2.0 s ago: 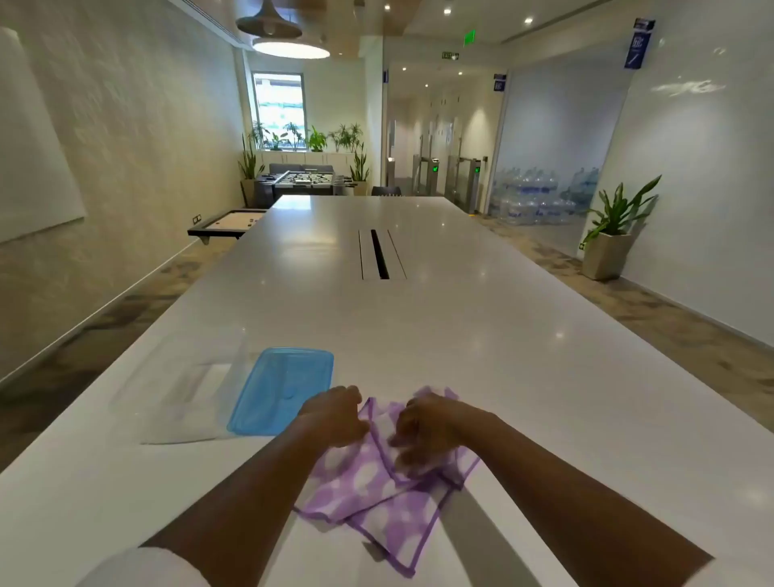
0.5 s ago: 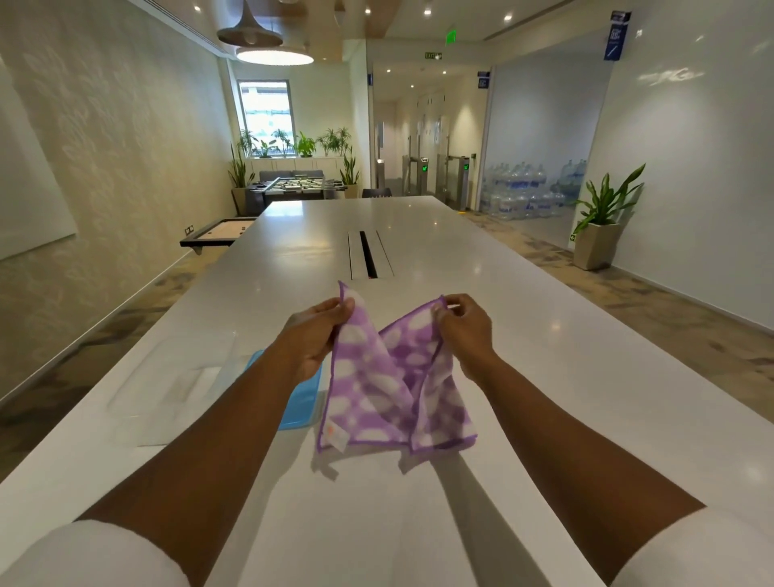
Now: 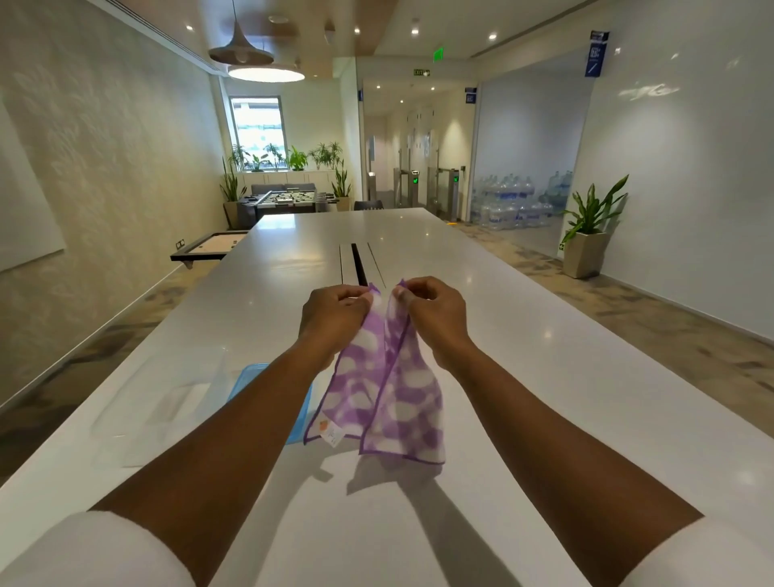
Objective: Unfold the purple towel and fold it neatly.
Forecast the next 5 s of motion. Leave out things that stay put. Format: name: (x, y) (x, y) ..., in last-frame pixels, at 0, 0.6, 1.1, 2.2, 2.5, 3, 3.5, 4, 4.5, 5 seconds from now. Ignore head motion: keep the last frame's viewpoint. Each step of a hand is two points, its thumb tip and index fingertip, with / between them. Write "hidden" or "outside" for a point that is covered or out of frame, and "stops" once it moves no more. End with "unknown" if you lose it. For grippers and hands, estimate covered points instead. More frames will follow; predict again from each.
purple and white patterned towel: (381, 387) (387, 390) (375, 383) (364, 357) (359, 348) (383, 310) (368, 357) (379, 326) (385, 414) (381, 430)
left hand: (366, 287)/(366, 288) (381, 284)/(381, 289) (372, 273)/(369, 280) (361, 241)/(365, 241) (332, 234)/(336, 235) (298, 253)/(302, 255) (302, 268)/(304, 271) (310, 272)/(312, 273) (319, 384)/(328, 393) (319, 399)/(326, 409)
right hand: (400, 286)/(401, 284) (391, 284)/(392, 282) (396, 284)/(381, 283) (398, 334)/(404, 321) (408, 329)/(421, 326) (426, 219)/(431, 222) (430, 286)/(427, 275) (436, 271)/(438, 266) (429, 378)/(436, 377) (420, 392)/(424, 384)

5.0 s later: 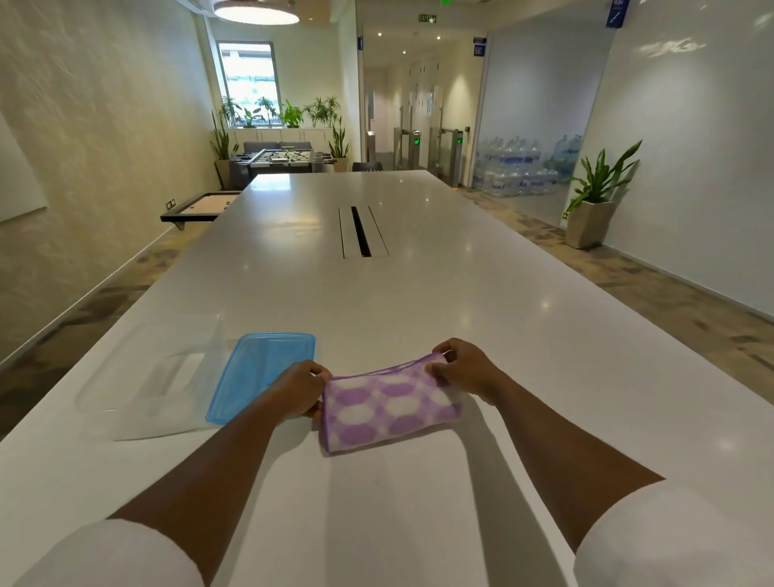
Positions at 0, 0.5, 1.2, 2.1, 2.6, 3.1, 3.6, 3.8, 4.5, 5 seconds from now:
purple and white patterned towel: (388, 407) (386, 399) (387, 407) (389, 409) (395, 400) (407, 383) (396, 387) (386, 391) (396, 395) (389, 396)
left hand: (321, 373)/(329, 383) (314, 374)/(326, 380) (386, 372)/(388, 370) (385, 387)/(370, 368) (385, 385)/(369, 366) (399, 388)/(390, 363) (387, 383)/(404, 376) (369, 359)/(385, 352) (393, 371)/(393, 351) (398, 388)/(389, 353)
right hand: (430, 367)/(434, 358) (425, 356)/(427, 357) (391, 360)/(388, 358) (398, 367)/(415, 355) (409, 385)/(425, 379) (432, 362)/(436, 358) (383, 362)/(390, 363) (369, 360)/(378, 367) (388, 362)/(386, 368) (395, 358)/(393, 358)

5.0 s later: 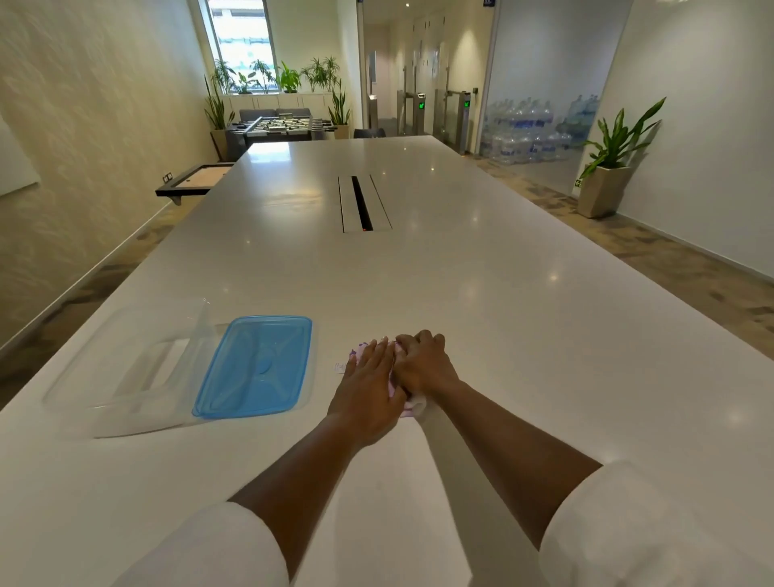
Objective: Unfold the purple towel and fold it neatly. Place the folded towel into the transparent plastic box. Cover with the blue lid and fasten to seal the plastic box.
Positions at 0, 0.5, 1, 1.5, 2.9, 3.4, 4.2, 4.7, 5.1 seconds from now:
purple and white patterned towel: (393, 386) (397, 381) (371, 340) (338, 332) (29, 295) (7, 317) (48, 380) (93, 386) (79, 395)
left hand: (403, 378)/(393, 339) (426, 405)/(395, 338) (382, 326)/(344, 317) (338, 333)/(329, 309) (147, 266)/(160, 253) (106, 286)/(120, 273) (104, 348)/(133, 350) (138, 377)/(157, 347) (161, 308)/(179, 292)
right hand: (400, 344)/(397, 344) (396, 357)/(405, 363) (394, 327)/(390, 320) (374, 326)/(368, 313) (173, 270)/(183, 249) (138, 295)/(141, 280) (151, 346)/(154, 346) (158, 341)/(158, 333) (228, 300)/(220, 302)

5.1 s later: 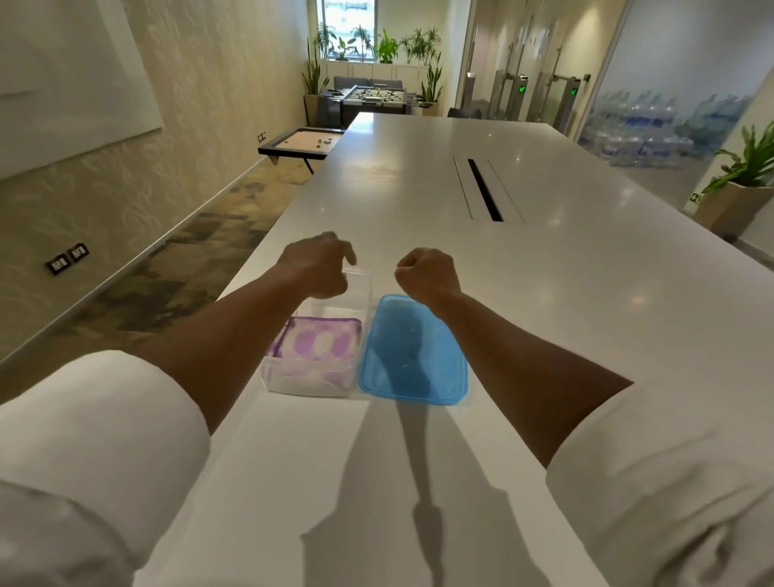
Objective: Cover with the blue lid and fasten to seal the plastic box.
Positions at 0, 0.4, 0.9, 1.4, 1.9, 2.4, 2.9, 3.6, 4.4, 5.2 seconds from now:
blue plastic lid: (414, 349) (414, 349) (414, 351) (421, 303) (376, 274) (330, 285) (316, 304) (312, 304) (311, 308) (312, 311)
transparent plastic box: (318, 333) (318, 333) (318, 333) (318, 333) (318, 333) (318, 333) (318, 333) (318, 333) (318, 333) (310, 356)
left hand: (341, 274)/(355, 260) (423, 288)/(430, 280) (465, 327)/(426, 322) (443, 276)/(435, 276) (359, 242)/(355, 247) (296, 250)/(290, 272) (270, 277)/(270, 309) (266, 299)/(269, 310) (254, 303)/(253, 310) (264, 303)/(261, 315)
right hand: (408, 277)/(398, 278) (464, 308)/(466, 310) (472, 325)/(469, 333) (466, 261)/(456, 265) (422, 270)/(419, 277) (374, 284)/(385, 282) (363, 291)/(380, 295) (361, 291)/(372, 294) (361, 292)/(370, 293) (363, 300)/(365, 296)

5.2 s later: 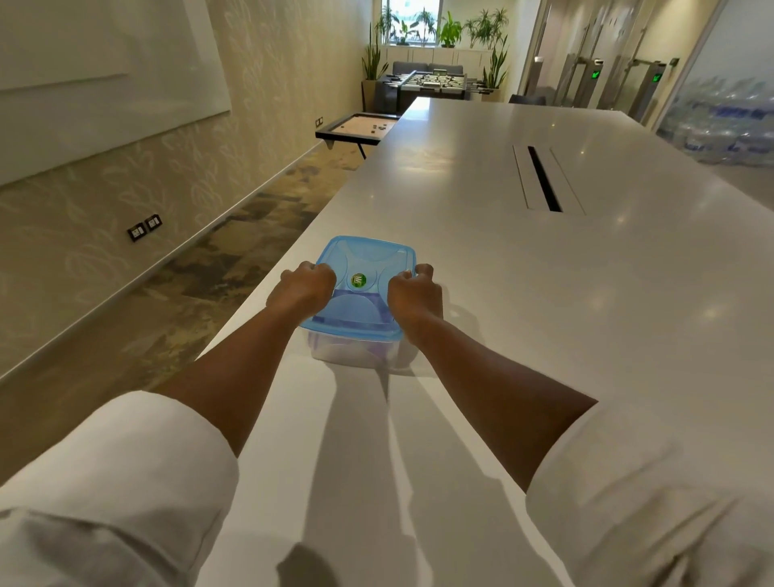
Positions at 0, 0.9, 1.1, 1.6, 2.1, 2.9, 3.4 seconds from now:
left hand: (316, 271)/(313, 284) (339, 230)/(342, 240) (340, 229)/(338, 241) (339, 233)/(333, 249) (335, 240)/(333, 252) (349, 231)/(340, 250) (372, 234)/(357, 234)
right hand: (410, 276)/(412, 273) (407, 249)/(416, 250) (415, 243)/(421, 248) (416, 247)/(423, 262) (417, 247)/(421, 260) (421, 250)/(423, 268) (423, 246)/(423, 275)

